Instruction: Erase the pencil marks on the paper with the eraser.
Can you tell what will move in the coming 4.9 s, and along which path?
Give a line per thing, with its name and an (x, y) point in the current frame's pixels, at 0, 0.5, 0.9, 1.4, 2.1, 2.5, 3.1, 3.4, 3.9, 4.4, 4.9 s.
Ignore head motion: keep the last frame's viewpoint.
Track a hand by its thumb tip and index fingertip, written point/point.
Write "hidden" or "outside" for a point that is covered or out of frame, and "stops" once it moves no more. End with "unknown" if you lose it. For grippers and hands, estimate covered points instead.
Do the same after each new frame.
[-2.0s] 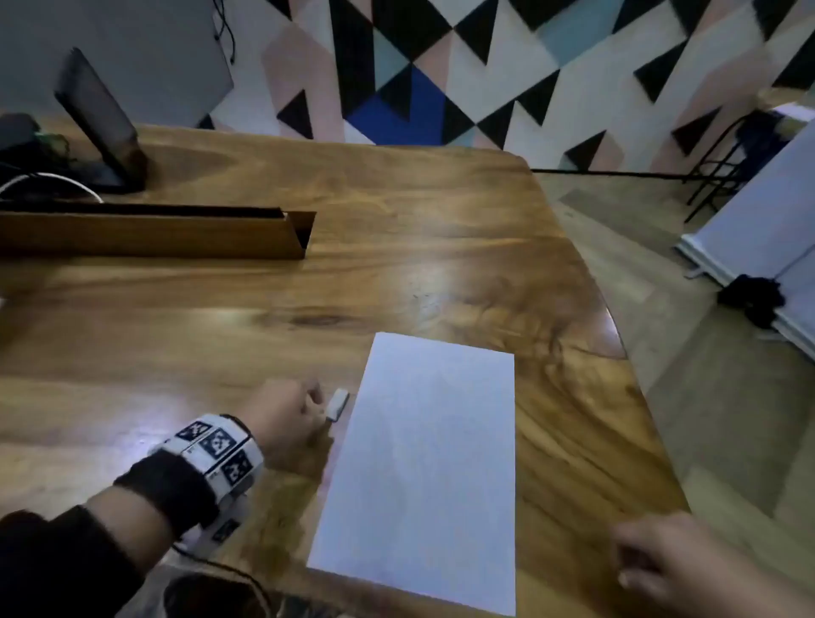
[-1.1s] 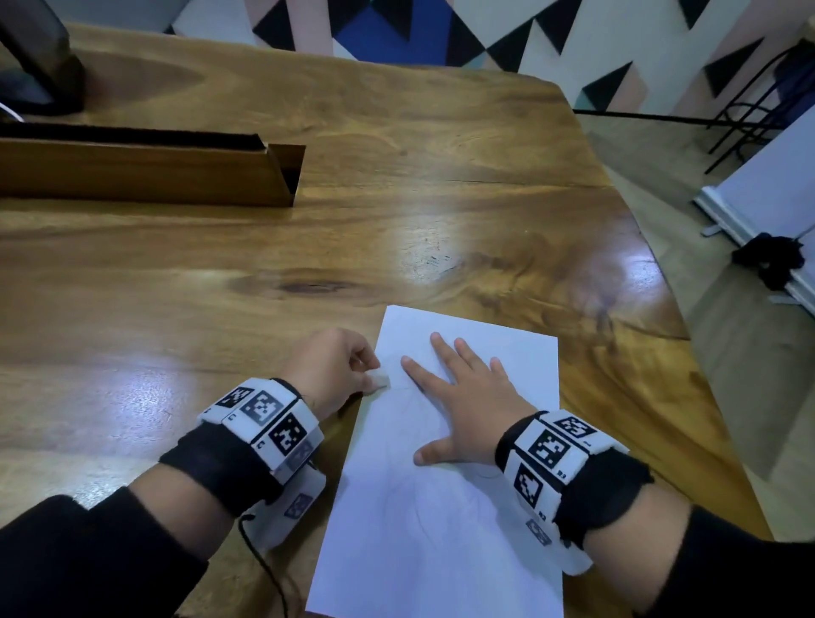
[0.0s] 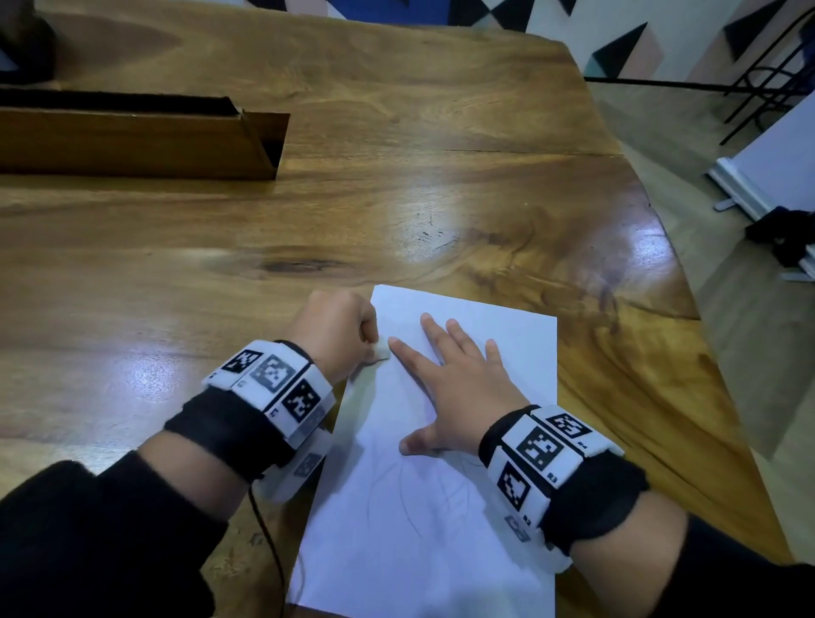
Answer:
small white eraser: (378, 352) (370, 399) (386, 362) (389, 344) (396, 345) (396, 354) (387, 418) (391, 368) (374, 451) (391, 386) (404, 384)
left hand: (382, 350)/(375, 345) (363, 389)/(368, 392) (378, 357)/(385, 354) (386, 334)/(389, 333) (397, 342)/(396, 338) (394, 347)/(398, 347) (388, 409)/(387, 405) (385, 365)/(384, 363) (379, 459)/(372, 450) (392, 387)/(386, 384) (406, 381)/(398, 384)
right hand: (398, 446)/(389, 331) (397, 445)/(389, 332) (414, 439)/(411, 315) (415, 438)/(410, 315) (415, 438)/(411, 315) (414, 438)/(410, 315) (414, 440)/(411, 317) (420, 438)/(412, 318) (425, 440)/(409, 326) stops

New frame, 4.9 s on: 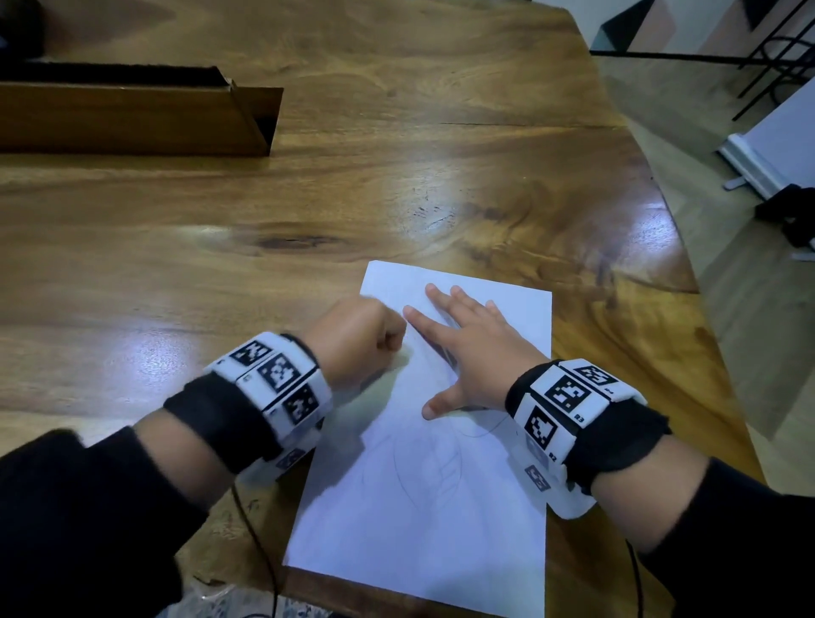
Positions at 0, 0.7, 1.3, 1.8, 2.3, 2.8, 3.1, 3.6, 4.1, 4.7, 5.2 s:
small white eraser: (397, 357) (409, 343) (407, 360) (394, 345) (394, 415) (358, 372) (357, 432) (375, 385) (371, 438) (382, 410) (392, 425)
left hand: (399, 354)/(392, 357) (403, 334)/(403, 345) (402, 347)/(404, 346) (393, 338)/(388, 341) (397, 405)/(395, 405) (363, 369)/(361, 359) (354, 417)/(362, 420) (381, 379)/(374, 378) (386, 441)/(370, 443) (380, 405)/(384, 404) (398, 423)/(388, 422)
right hand: (419, 412)/(403, 302) (419, 410)/(404, 300) (420, 412)/(405, 302) (420, 412)/(405, 300) (419, 412)/(404, 301) (417, 423)/(387, 320) stops

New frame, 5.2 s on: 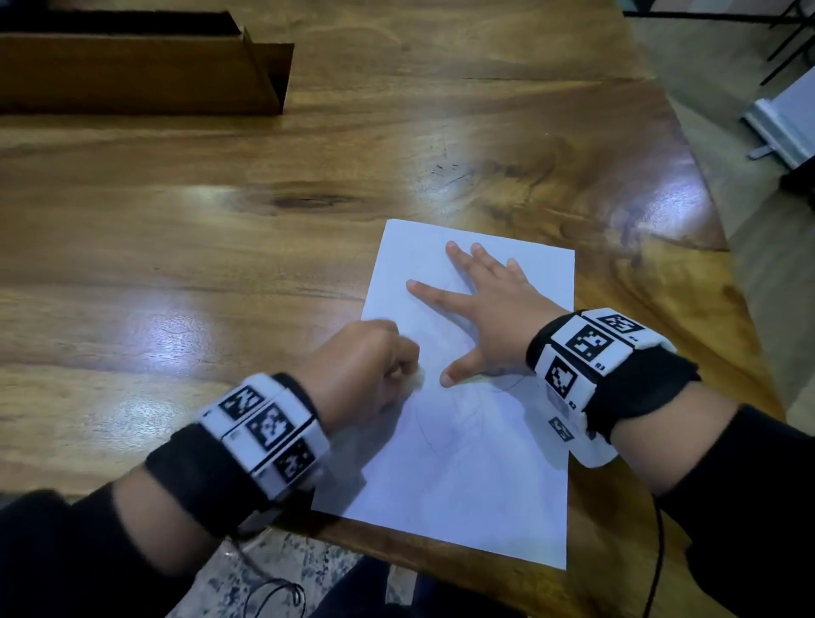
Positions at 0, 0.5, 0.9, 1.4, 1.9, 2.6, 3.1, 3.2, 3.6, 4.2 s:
small white eraser: (414, 378) (381, 446) (378, 455) (402, 351) (416, 319) (405, 419) (419, 299) (423, 279) (431, 290) (412, 372)
left hand: (420, 376)/(410, 376) (382, 436)/(381, 434) (384, 443)/(377, 442) (405, 350)/(408, 347) (416, 312)/(417, 305) (411, 416)/(410, 404) (414, 293)/(419, 286) (420, 277)/(424, 270) (431, 287)/(433, 282) (422, 368)/(407, 370)
right hand: (436, 381)/(408, 278) (437, 380)/(409, 278) (436, 381)/(408, 278) (436, 381)/(407, 276) (436, 381)/(409, 277) (441, 379)/(440, 246) (449, 383)/(445, 254) stops

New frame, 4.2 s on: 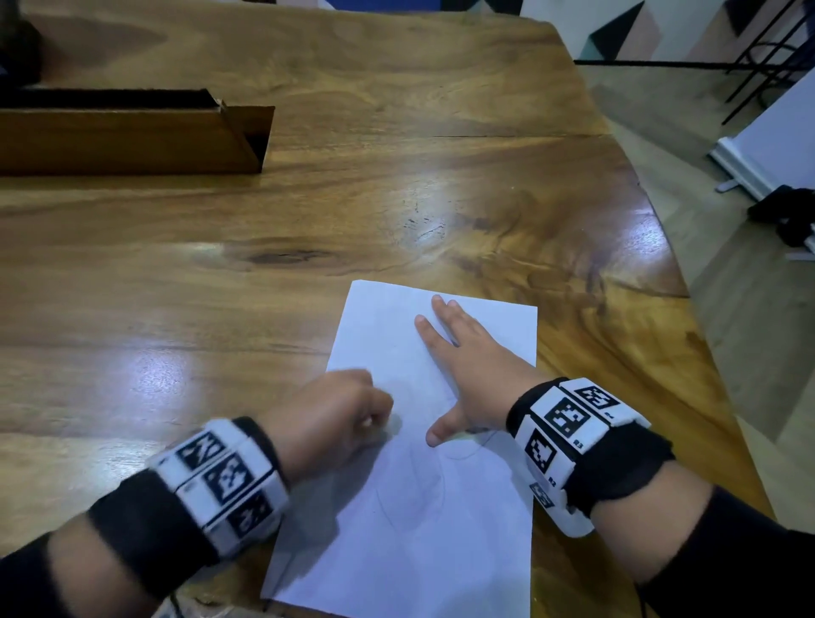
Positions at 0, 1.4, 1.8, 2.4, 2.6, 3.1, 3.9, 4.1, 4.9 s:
small white eraser: (381, 432) (403, 357) (401, 376) (369, 428) (397, 344) (397, 332) (414, 336) (398, 385) (380, 426)
left hand: (390, 428)/(376, 429) (401, 351)/(401, 346) (396, 370)/(399, 365) (372, 431)/(372, 422) (387, 342)/(397, 332) (394, 329)/(396, 321) (411, 328)/(415, 323) (396, 376)/(402, 373) (379, 421)/(377, 413)

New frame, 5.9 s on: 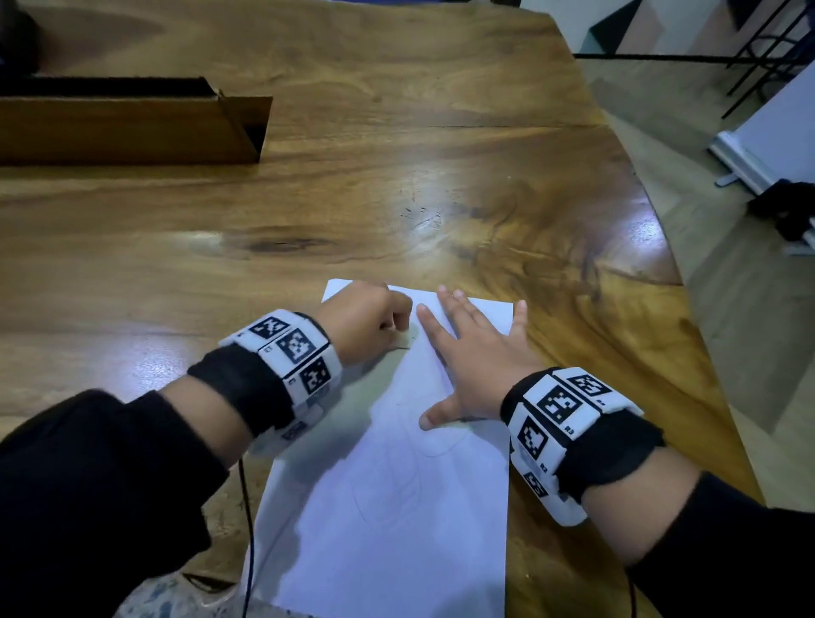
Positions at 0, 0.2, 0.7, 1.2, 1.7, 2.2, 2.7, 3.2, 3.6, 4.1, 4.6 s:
small white eraser: (400, 339) (385, 406) (412, 324) (407, 370) (418, 347) (422, 339) (403, 411) (392, 409) (375, 455) (414, 323) (427, 378)
left hand: (402, 332)/(403, 326) (391, 399)/(382, 401) (414, 314)/(413, 312) (405, 366)/(407, 358) (416, 345)/(420, 338) (421, 333)/(422, 328) (398, 410)/(394, 406) (387, 394)/(394, 392) (367, 440)/(374, 448) (416, 320)/(414, 313) (435, 372)/(430, 362)
right hand: (415, 422)/(421, 301) (415, 423)/(421, 303) (420, 425)/(435, 293) stops

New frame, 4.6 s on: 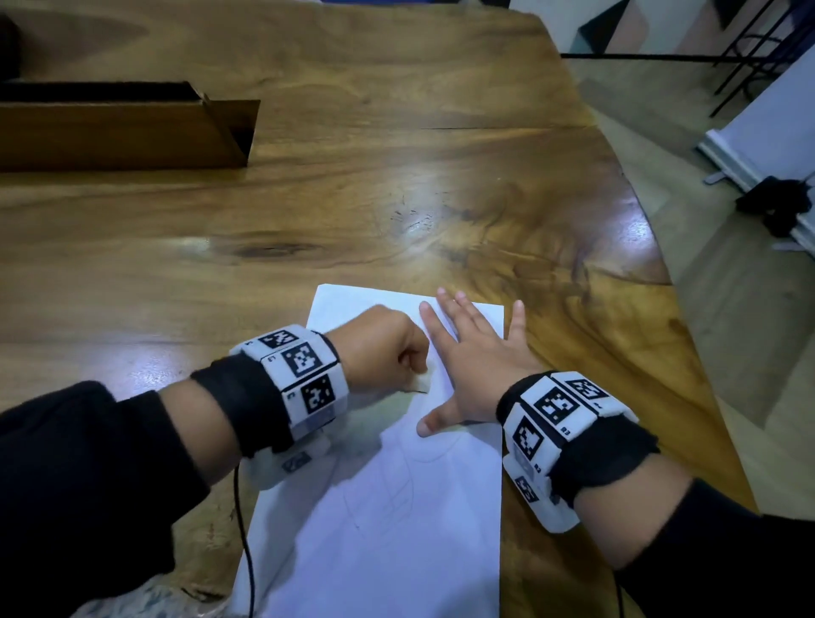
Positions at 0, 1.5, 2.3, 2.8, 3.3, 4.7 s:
small white eraser: (418, 382) (419, 377) (409, 390) (395, 432) (373, 479) (351, 475)
left hand: (425, 376)/(421, 366) (417, 378)/(418, 372) (408, 382)/(409, 381) (389, 421)/(389, 429) (366, 476)/(368, 483) (359, 477)/(356, 466)
right hand: (411, 429)/(425, 298) (414, 446)/(443, 306) (413, 446)/(444, 307) (413, 446)/(444, 309) (411, 447)/(444, 309) (384, 426)/(384, 308)

